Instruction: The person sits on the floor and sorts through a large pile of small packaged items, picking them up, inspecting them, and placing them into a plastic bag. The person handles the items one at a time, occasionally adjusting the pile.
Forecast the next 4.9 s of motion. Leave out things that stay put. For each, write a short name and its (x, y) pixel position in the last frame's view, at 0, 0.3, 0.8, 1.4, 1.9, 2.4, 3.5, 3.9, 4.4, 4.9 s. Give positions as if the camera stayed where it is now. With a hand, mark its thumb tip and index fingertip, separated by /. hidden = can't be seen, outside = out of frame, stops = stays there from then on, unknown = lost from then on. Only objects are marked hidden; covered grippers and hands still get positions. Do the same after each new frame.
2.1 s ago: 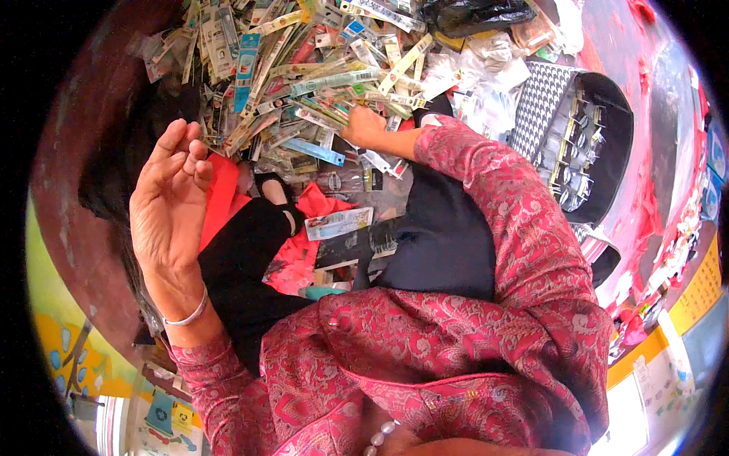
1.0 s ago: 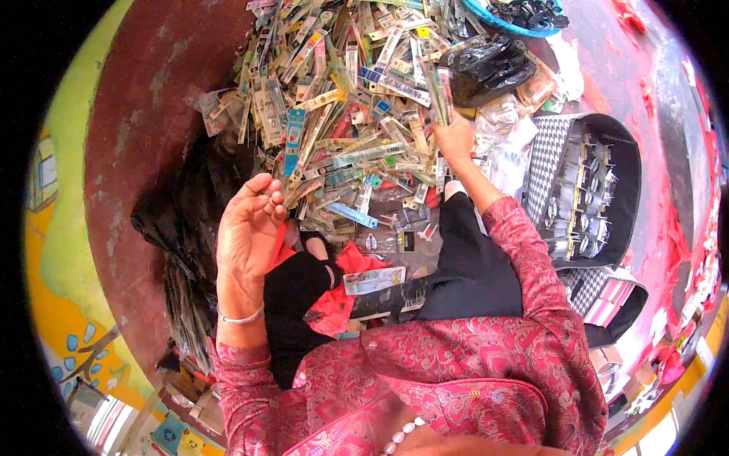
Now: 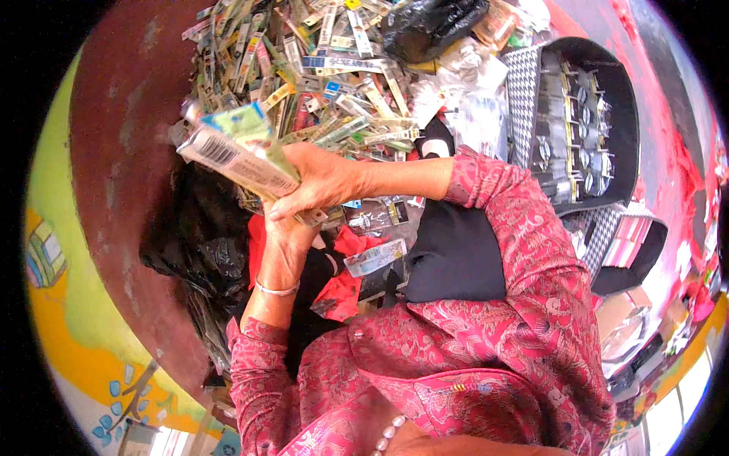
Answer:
bundle of long narrow packets: (256, 162) (323, 81) (344, 83) (361, 66) (364, 60) (340, 60) (237, 226) (236, 237) (207, 307) (227, 285)
crumpled whitish wiping cloth: (465, 59) (465, 59) (465, 59) (465, 59) (465, 59) (465, 59) (471, 52) (168, 285) (319, 94) (222, 101)
left hand: (270, 174)/(295, 155) (289, 165)/(311, 157) (320, 171)/(322, 156) (289, 169)/(292, 165) (207, 168)/(201, 149) (343, 224)/(327, 182) (234, 232)/(250, 173) (227, 239)/(226, 182) (220, 341)/(210, 268) (232, 312)/(233, 243)
right hand: (277, 215)/(250, 170) (303, 97)/(293, 91) (346, 70)/(317, 71) (353, 80)/(326, 73) (362, 89)/(341, 80) (332, 105)/(327, 92) (477, 44)/(477, 38) (190, 264)/(151, 229) outside (195, 14)/outside

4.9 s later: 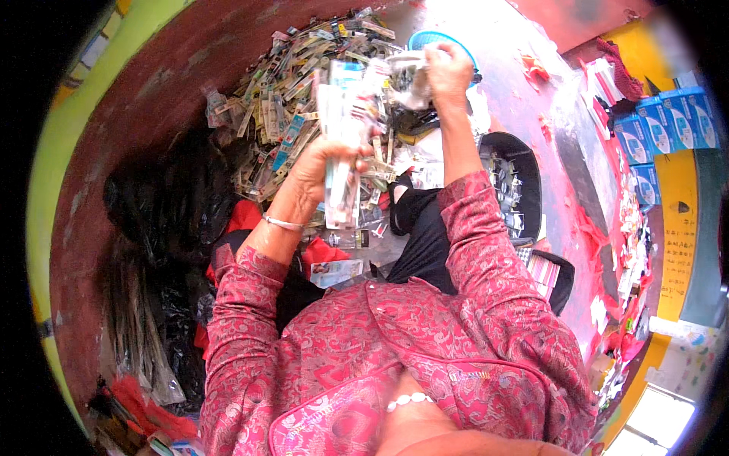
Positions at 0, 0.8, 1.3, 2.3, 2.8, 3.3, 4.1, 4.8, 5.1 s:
bundle of long narrow packets: (345, 142) (340, 148) (340, 151) (311, 113) (300, 114) (314, 97) (330, 135) (332, 141) (346, 163)
crumpled whitish wiping cloth: (408, 75) (319, 113) (338, 85) (330, 128) (416, 111) (354, 176) (391, 176) (396, 134) (358, 101)
left hand: (354, 149)/(370, 122) (357, 144)/(357, 124) (355, 155)/(369, 128) (310, 105)/(329, 91) (294, 95)/(305, 85) (335, 104)/(347, 103) (319, 122)/(347, 95) (344, 124)/(350, 110) (364, 156)/(371, 139)
right hand: (427, 49)/(431, 48) (337, 111)/(333, 91) (373, 91)/(378, 76) (326, 140)/(332, 128) (419, 100)/(411, 94) (333, 169)/(344, 155) (354, 170)/(345, 170) (384, 108)/(387, 113) (360, 100)/(363, 90)

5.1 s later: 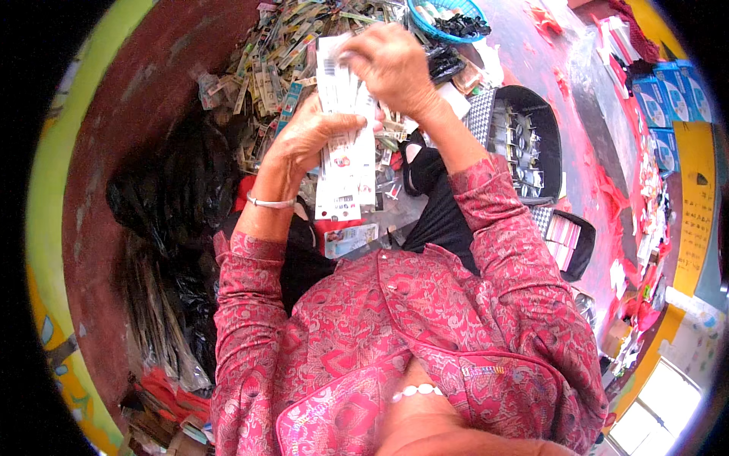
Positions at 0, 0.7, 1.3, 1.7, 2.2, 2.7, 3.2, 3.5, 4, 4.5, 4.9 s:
bundle of long narrow packets: (345, 128) (320, 109) (285, 97) (290, 99) (307, 98) (323, 105) (322, 109) (339, 124) (329, 114) (299, 99) (307, 101)
crumpled whitish wiping cloth: (351, 59) (406, 31) (372, 95) (343, 125) (358, 134) (389, 134) (375, 65) (340, 70) (332, 78) (410, 87) (352, 126)
left hand: (364, 118)/(371, 99) (327, 90)/(333, 73) (279, 67)/(281, 57) (291, 71)/(295, 61) (320, 79)/(322, 72) (319, 82)/(339, 66) (333, 84)/(334, 73) (360, 111)/(360, 89) (326, 82)/(332, 76) (285, 66)/(290, 66) (313, 66)/(320, 66)
right hand: (353, 58)/(356, 47) (398, 28)/(400, 29) (382, 95)/(383, 90) (343, 127)/(344, 119) (333, 131)/(356, 121) (355, 127)/(348, 131) (363, 51)/(367, 54) (344, 60)/(346, 54) (332, 74)/(333, 65) (387, 63)/(392, 67) (333, 115)/(345, 110)

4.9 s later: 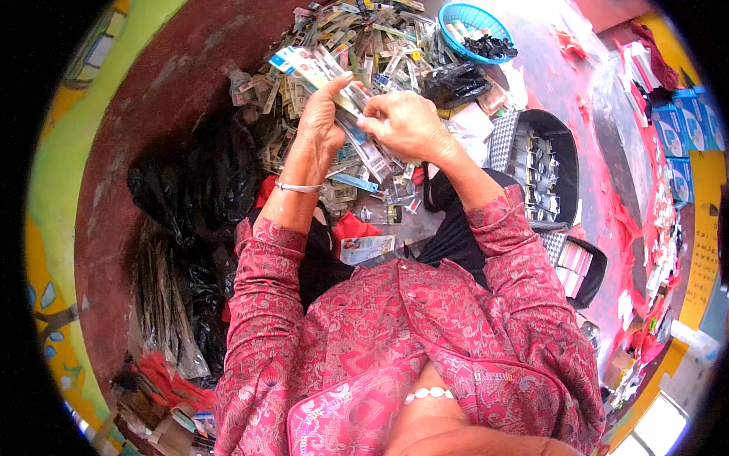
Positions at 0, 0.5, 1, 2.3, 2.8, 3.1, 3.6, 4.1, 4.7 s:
bundle of long narrow packets: (339, 108) (348, 109) (347, 111) (379, 129) (352, 121) (349, 117) (336, 119) (350, 134) (374, 124)
crumpled whitish wiping cloth: (382, 137) (404, 148) (417, 149) (355, 94) (420, 136) (427, 133) (426, 106) (414, 54) (382, 72)
left hand: (349, 75)/(354, 76) (360, 85)/(363, 77) (356, 84)/(357, 76) (396, 120)/(397, 106) (356, 91)/(360, 84) (350, 89)/(355, 79) (345, 87)/(351, 83) (355, 84)/(388, 94) (387, 127)/(390, 112)
right hand: (365, 124)/(376, 121) (379, 121)/(389, 125) (384, 123)/(391, 130) (373, 80)/(378, 75) (395, 107)/(408, 113) (384, 117)/(396, 129) (415, 92)/(412, 89) (407, 89)/(389, 73) (407, 62)/(402, 58)

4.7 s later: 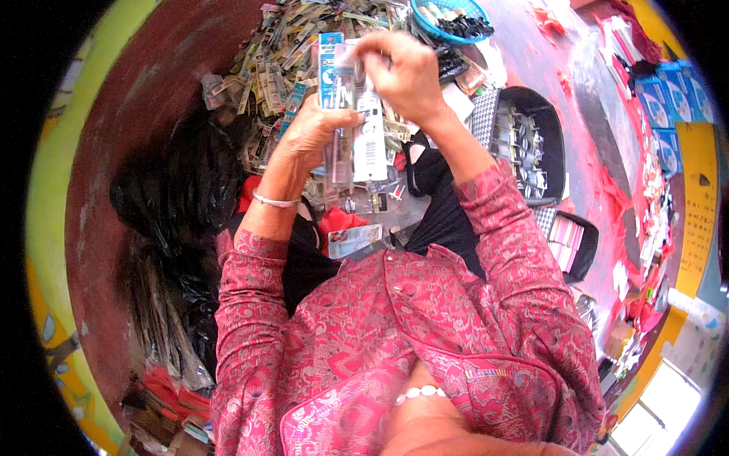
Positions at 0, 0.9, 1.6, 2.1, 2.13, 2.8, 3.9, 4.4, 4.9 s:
bundle of long narrow packets: (347, 114) (327, 110) (322, 113) (336, 111) (336, 110) (339, 107) (335, 118) stops
crumpled whitish wiping cloth: (351, 59) (400, 124) (383, 132) (403, 139) (403, 139) (363, 101) (399, 119) (399, 111) (391, 131)
left hand: (361, 116)/(364, 100) (308, 79)/(321, 63) (322, 75)/(327, 70) (334, 78)/(354, 70) (336, 79)/(354, 72) (354, 85)/(356, 73) (330, 73)/(352, 67) (338, 82)/(345, 74) (321, 67)/(330, 68)
right hand: (377, 47)/(371, 43) (362, 111)/(360, 116) (342, 119)/(358, 104) (360, 115)/(373, 120) (356, 115)/(371, 120) (346, 83)/(360, 74) (371, 104)/(374, 102) (368, 86)/(379, 85) (356, 114)/(362, 106)

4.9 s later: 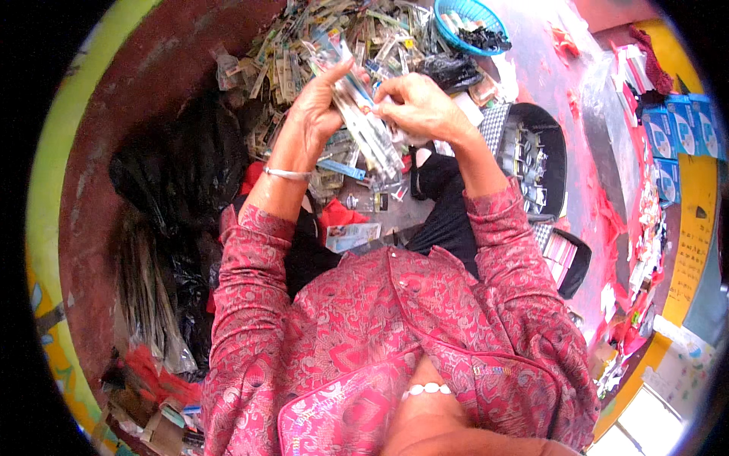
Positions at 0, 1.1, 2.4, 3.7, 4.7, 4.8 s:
bundle of long narrow packets: (355, 112) (351, 108) (345, 91) (353, 87) (367, 95) (366, 97)
crumpled whitish wiping cloth: (408, 132) (372, 113) (400, 125) (413, 119) (425, 110) (427, 106)
left hand: (347, 61)/(354, 63) (344, 69)/(345, 67) (349, 59)/(349, 54) (341, 60)/(378, 43) (370, 76)/(377, 64) (372, 77)/(380, 63)
right hand: (376, 111)/(382, 105) (348, 91)/(355, 79) (366, 116)/(374, 99) (377, 88)/(382, 102) (385, 84)/(405, 87) (393, 77)/(401, 80)

